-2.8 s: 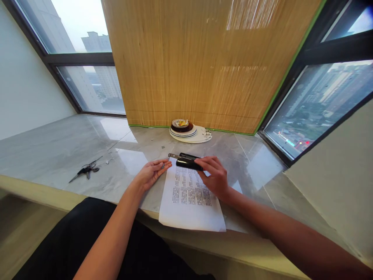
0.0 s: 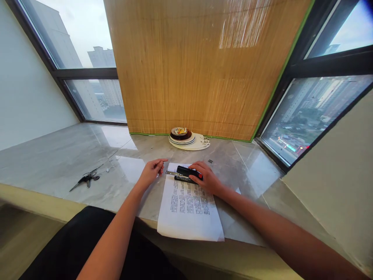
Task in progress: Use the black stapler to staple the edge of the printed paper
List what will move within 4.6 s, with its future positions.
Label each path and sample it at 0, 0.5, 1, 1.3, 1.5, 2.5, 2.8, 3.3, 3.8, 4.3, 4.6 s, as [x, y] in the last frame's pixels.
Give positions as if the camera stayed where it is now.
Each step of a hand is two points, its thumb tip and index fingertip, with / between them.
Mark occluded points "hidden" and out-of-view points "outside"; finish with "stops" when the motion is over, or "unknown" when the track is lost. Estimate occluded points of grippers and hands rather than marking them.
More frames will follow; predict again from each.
black stapler: [187, 174] [188, 173] [188, 174] [188, 174] [188, 174] [189, 176] [197, 170] [217, 169] [213, 189] [211, 191] [210, 191]
printed paper sheets: [189, 202] [189, 202] [189, 202] [189, 202] [189, 202] [189, 202] [193, 203] [184, 192] [183, 191] stops
left hand: [165, 162]/[168, 161] [171, 172]/[174, 171] [171, 173]/[175, 173] [170, 175]/[175, 175] [165, 174]/[170, 175] [176, 174]/[175, 176] [177, 177]/[182, 172] [172, 180]/[175, 171] [184, 191]/[189, 184] [190, 210]/[203, 204] [189, 210]/[202, 204]
right hand: [190, 176]/[188, 170] [189, 180]/[186, 169] [189, 180]/[185, 169] [190, 179]/[186, 169] [191, 179]/[187, 170] [191, 180]/[188, 172] [198, 174]/[196, 166] [218, 171]/[213, 163] [218, 197]/[206, 188] [211, 196]/[212, 195] [209, 196]/[212, 197]

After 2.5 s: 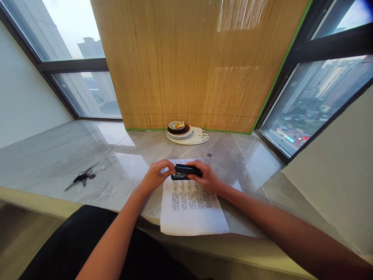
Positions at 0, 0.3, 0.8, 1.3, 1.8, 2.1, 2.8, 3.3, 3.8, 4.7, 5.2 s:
black stapler: [186, 172] [195, 165] [217, 163] [214, 184] [213, 186] [211, 186] [208, 188] [226, 166] [178, 164] [179, 169] [179, 169]
printed paper sheets: [192, 198] [192, 198] [182, 187] [181, 187] [181, 185] [180, 185] [179, 185] [177, 186] [183, 201] stops
left hand: [174, 170]/[173, 171] [175, 172]/[180, 167] [170, 175]/[172, 166] [183, 187]/[188, 179] [189, 205]/[202, 199] [188, 206]/[201, 199] [188, 206]/[200, 201] [186, 207]/[196, 201] [163, 164]/[168, 167] [152, 159]/[157, 163] [129, 153]/[135, 155]
right hand: [189, 175]/[186, 167] [196, 169]/[194, 161] [216, 165]/[211, 157] [217, 192]/[204, 183] [210, 191]/[211, 190] [208, 192]/[211, 192] [207, 191]/[210, 192] [218, 166]/[221, 161] [179, 169]/[179, 165] [177, 160]/[173, 157] [152, 163]/[148, 159]

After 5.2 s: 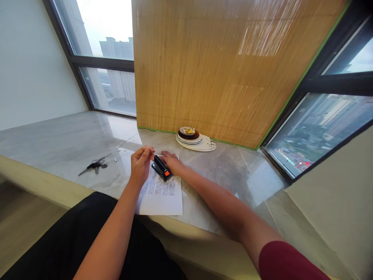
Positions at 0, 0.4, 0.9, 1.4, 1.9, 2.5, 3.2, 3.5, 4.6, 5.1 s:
black stapler: [162, 169] [162, 169] [187, 176] [187, 175] [187, 173] [185, 170] [189, 174] stops
left hand: [150, 149]/[153, 151] [179, 176]/[181, 170] [179, 183]/[181, 174] [178, 180]/[177, 176] [178, 183]/[176, 175] [170, 164]/[174, 164] [174, 162]/[174, 164] [191, 178]/[189, 181] [162, 155]/[164, 156] [173, 164]/[172, 159]
right hand: [162, 162]/[158, 158] [189, 168]/[183, 165] [197, 181]/[194, 174] [196, 178]/[199, 175] [192, 180]/[190, 170] [196, 178]/[186, 177] [192, 177]/[190, 170] [187, 181]/[185, 174] [203, 163]/[200, 159] [191, 175]/[187, 166]

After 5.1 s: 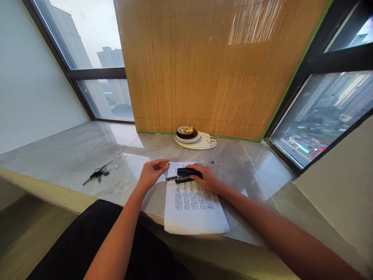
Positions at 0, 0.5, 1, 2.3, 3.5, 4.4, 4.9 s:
black stapler: [188, 174] [188, 174] [189, 175] [229, 177] [221, 199] [216, 191] [211, 192]
printed paper sheets: [193, 199] [193, 199] [193, 199] [192, 194] [183, 190] stops
left hand: [170, 167]/[169, 161] [175, 179]/[179, 177] [174, 180]/[178, 180] [187, 190]/[189, 179] [181, 181]/[178, 175] [193, 211]/[205, 206] [194, 214]/[208, 204]
right hand: [190, 176]/[185, 167] [190, 176]/[185, 168] [191, 176]/[186, 169] [230, 175]/[224, 169] [227, 199]/[213, 192] [216, 197]/[204, 184] [214, 195]/[202, 185]

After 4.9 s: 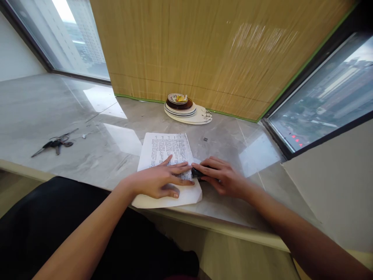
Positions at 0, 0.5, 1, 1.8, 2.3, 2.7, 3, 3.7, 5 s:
black stapler: [201, 173] [198, 175] [197, 175] [224, 169] [165, 136] [199, 154] [211, 156] [211, 156] [173, 145]
printed paper sheets: [167, 170] [168, 169] [167, 169] [166, 169] [161, 177] [196, 205] [170, 189] stops
left hand: [179, 196]/[196, 185] [179, 196]/[197, 187] [179, 197]/[198, 187] [176, 199]/[191, 190] [147, 142]/[153, 140] [154, 148]/[160, 147] [152, 145]/[158, 145] [125, 131]/[132, 133] [155, 154]/[156, 148]
right hand: [204, 177]/[191, 165] [202, 178]/[188, 168] [201, 179]/[187, 168] [226, 178]/[212, 162] [161, 141]/[158, 123] [195, 157]/[195, 140] [220, 145]/[214, 144] [145, 140]/[142, 129] [183, 147]/[180, 137]

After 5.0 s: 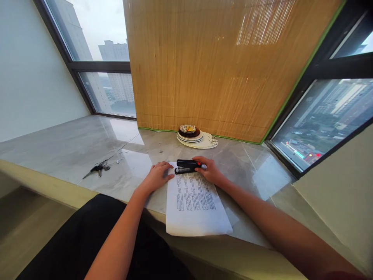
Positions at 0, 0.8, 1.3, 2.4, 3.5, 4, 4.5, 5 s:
left hand: [173, 175]/[173, 170] [173, 177]/[175, 172] [173, 176]/[174, 172] [164, 164]/[170, 162] [176, 179]/[175, 179] [181, 181]/[177, 171] [157, 154]/[161, 156] [160, 158]/[164, 156]

